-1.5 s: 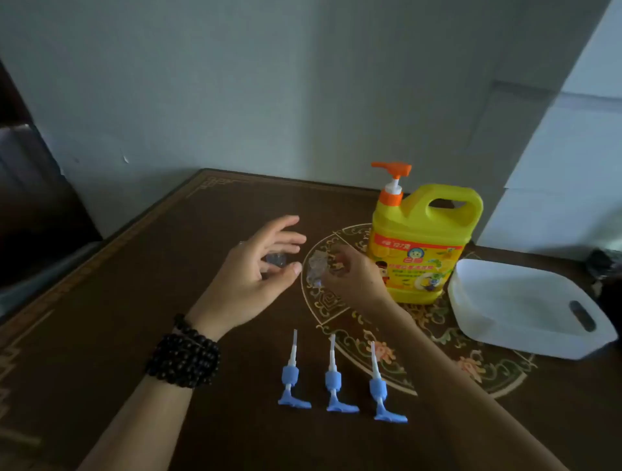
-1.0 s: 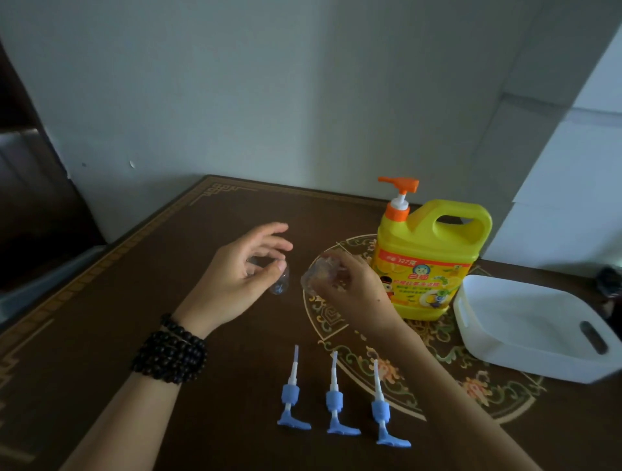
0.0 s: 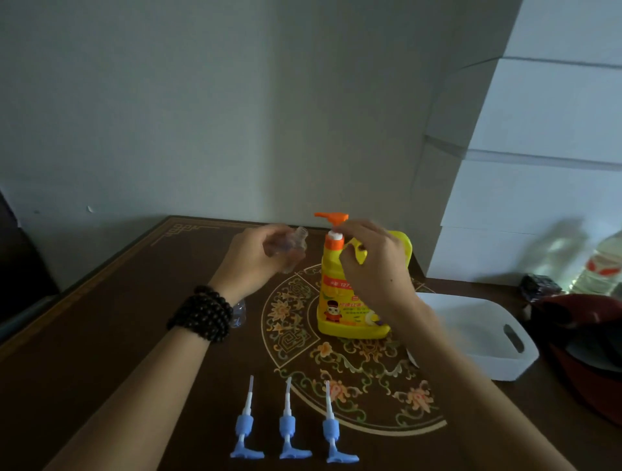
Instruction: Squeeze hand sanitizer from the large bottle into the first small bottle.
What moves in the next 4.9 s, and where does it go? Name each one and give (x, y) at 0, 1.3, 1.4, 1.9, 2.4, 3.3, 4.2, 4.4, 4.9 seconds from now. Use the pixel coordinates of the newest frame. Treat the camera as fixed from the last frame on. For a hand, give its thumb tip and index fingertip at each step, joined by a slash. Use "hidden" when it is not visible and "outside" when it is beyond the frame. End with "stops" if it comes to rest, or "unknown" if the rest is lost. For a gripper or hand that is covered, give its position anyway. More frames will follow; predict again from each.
small clear plastic bottle: (288, 243) (306, 227) (307, 227) (309, 224) (309, 239) (310, 237) (308, 238) (308, 226) (308, 236)
left hand: (306, 253)/(296, 230) (317, 229)/(325, 212) (318, 229)/(326, 220) (313, 225)/(323, 221) (317, 239)/(329, 230) (313, 238)/(327, 229) (314, 236)/(327, 228) (317, 228)/(325, 221) (313, 236)/(326, 230)
right hand: (351, 247)/(334, 228) (347, 231)/(336, 216) (347, 225)/(337, 217) (345, 220)/(336, 218) (359, 243)/(335, 225) (356, 229)/(334, 224) (353, 222)/(333, 221) (357, 214)/(335, 214) (355, 224)/(333, 222)

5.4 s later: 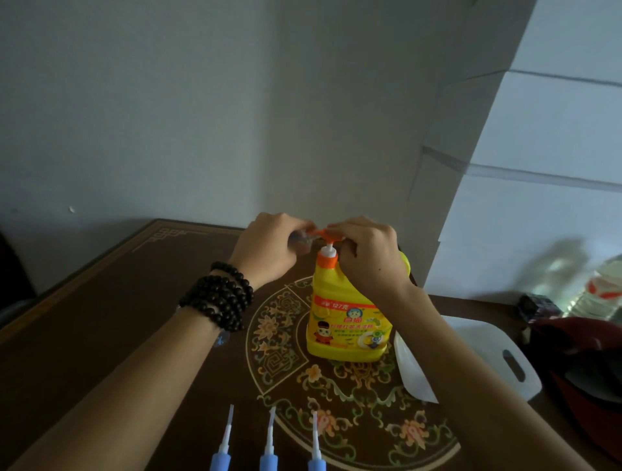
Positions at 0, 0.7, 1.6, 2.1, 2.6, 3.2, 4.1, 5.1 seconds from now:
left hand: (304, 242)/(318, 237) (303, 242)/(315, 241) (303, 242)/(317, 225) (307, 250)/(319, 240) (296, 241)/(317, 238) (304, 243)/(319, 235) (303, 244)/(319, 235) (309, 247)/(312, 239)
right hand: (352, 238)/(330, 230) (347, 235)/(332, 233) (353, 235)/(331, 229) (348, 243)/(330, 238) stops

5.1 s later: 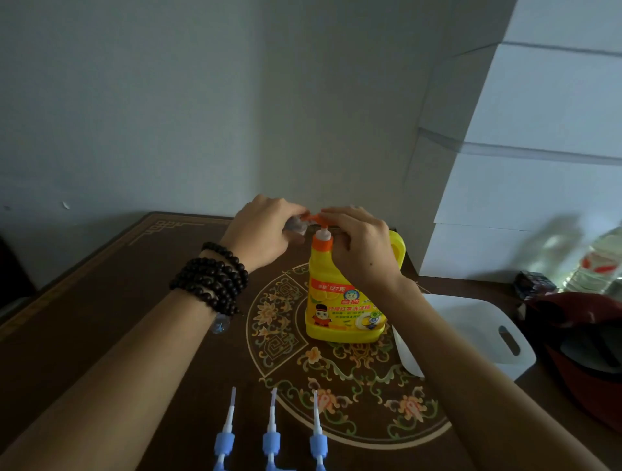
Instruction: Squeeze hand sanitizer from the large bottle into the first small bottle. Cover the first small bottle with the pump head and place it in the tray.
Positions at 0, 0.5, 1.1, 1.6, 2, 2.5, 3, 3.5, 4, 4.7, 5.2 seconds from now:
small clear plastic bottle: (295, 226) (294, 238) (294, 226) (294, 224) (294, 228) (294, 223) (294, 231) (287, 227) (274, 274) (263, 378) (273, 374)
blue pump head with tube: (319, 445) (319, 445) (319, 445) (319, 445) (319, 445) (319, 445) (319, 445) (319, 445) (319, 445) (317, 454) (335, 326)
left hand: (303, 230)/(306, 222) (297, 238)/(306, 233) (302, 229)/(306, 223) (304, 230)/(309, 221) (300, 234)/(309, 222) (304, 229)/(311, 215) (301, 236)/(310, 222) (299, 236)/(301, 216) (283, 278)/(283, 250) (269, 387)/(271, 351) (282, 383)/(279, 345)
right hand: (337, 224)/(324, 215) (344, 231)/(322, 225) (338, 219)/(324, 215) (338, 223)/(325, 216) (333, 220)/(324, 220) (333, 223)/(324, 215) (331, 222)/(324, 223) (345, 225)/(323, 213) (331, 282)/(311, 263) (320, 450)/(290, 452) (331, 325)/(331, 309)

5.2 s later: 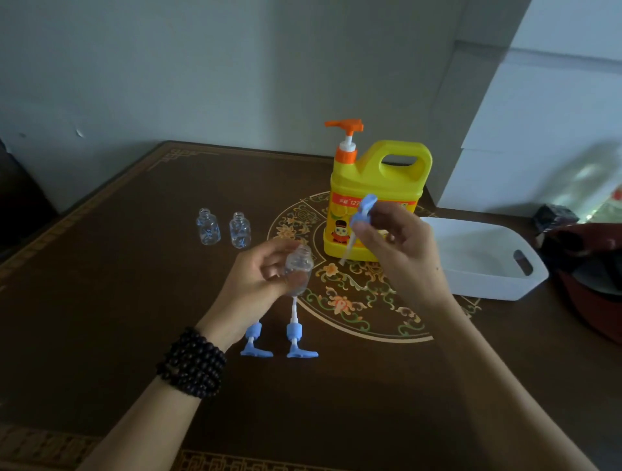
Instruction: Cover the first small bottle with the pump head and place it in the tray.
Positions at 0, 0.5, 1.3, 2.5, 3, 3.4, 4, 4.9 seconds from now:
small clear plastic bottle: (297, 271) (309, 268) (322, 268) (327, 268) (336, 274) (344, 270) (358, 265) (431, 235)
blue pump head with tube: (361, 221) (347, 208) (337, 240) (337, 244) (343, 243) (352, 240) (368, 236) (440, 215)
left hand: (305, 279)/(303, 247) (315, 279)/(313, 247) (337, 271)/(327, 247) (341, 272)/(332, 246) (339, 271)/(342, 247) (349, 267)/(347, 246) (368, 265)/(366, 242) (411, 211)/(419, 199)
right hand: (356, 224)/(356, 212) (346, 211)/(347, 199) (329, 245)/(340, 224) (337, 242)/(357, 205) (351, 244)/(341, 230) (354, 240)/(349, 231) (368, 236)/(364, 228) (438, 211)/(444, 216)

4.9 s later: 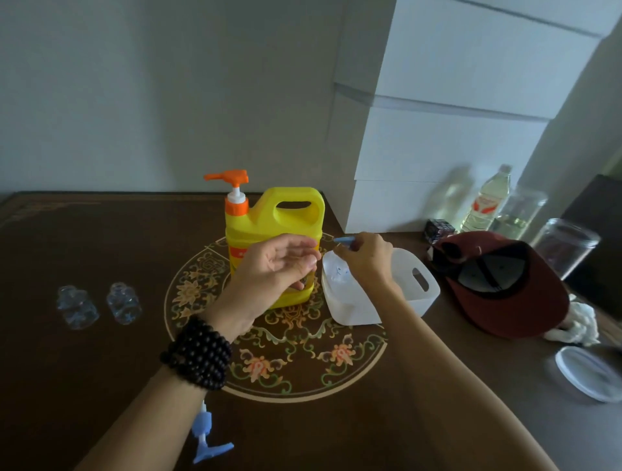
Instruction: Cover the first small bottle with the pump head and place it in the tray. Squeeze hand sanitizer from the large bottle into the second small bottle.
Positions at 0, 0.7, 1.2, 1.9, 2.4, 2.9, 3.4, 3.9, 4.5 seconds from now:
small clear plastic bottle: (123, 303) (123, 303) (116, 303) (105, 303) (178, 249) (182, 192) (194, 189) (197, 190) (199, 202)
left hand: (310, 260)/(316, 245) (296, 255)/(302, 240) (129, 307)/(134, 279) (45, 324)/(59, 296) (175, 248)/(180, 214) (201, 191)/(192, 169) (209, 188)/(212, 169) (208, 190)/(216, 176) (212, 204)/(221, 187)
right hand: (341, 246)/(348, 249) (350, 249)/(355, 235) (180, 304)/(186, 284) (111, 304)/(120, 274) (201, 248)/(199, 235) (251, 185)/(230, 173) (254, 177)/(230, 172) (251, 171)/(228, 173) (258, 182)/(237, 187)

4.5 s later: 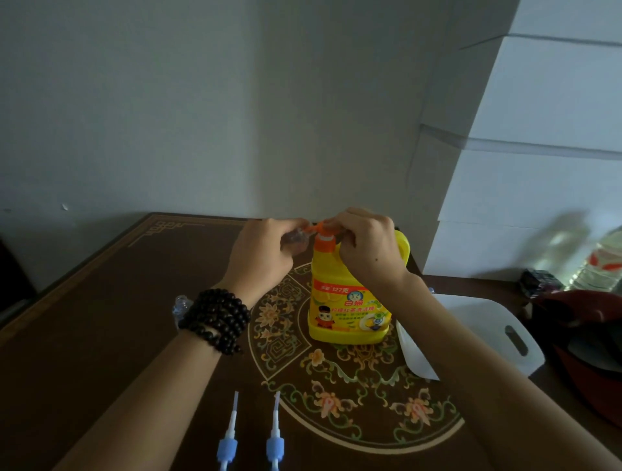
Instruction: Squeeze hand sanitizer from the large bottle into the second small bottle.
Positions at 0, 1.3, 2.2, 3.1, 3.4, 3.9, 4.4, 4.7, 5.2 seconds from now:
orange pump head of large yellow bottle: (323, 228) (324, 222) (323, 228) (325, 222) (325, 216) (324, 219) (323, 227) (324, 217) (323, 227)
left hand: (305, 240)/(314, 225) (305, 231)/(314, 216) (303, 239)/(313, 218) (304, 230)/(312, 215) (304, 224)/(312, 209) (304, 226)/(313, 214) (305, 236)/(315, 222) (305, 223)/(314, 213) (301, 233)/(312, 222)
right hand: (350, 225)/(329, 227) (340, 218)/(336, 227) (339, 227)/(336, 234) (333, 225)/(331, 227) (328, 214)/(329, 219) (332, 224)/(331, 224) (350, 234)/(331, 232) (334, 211)/(327, 216) (338, 227)/(329, 229)

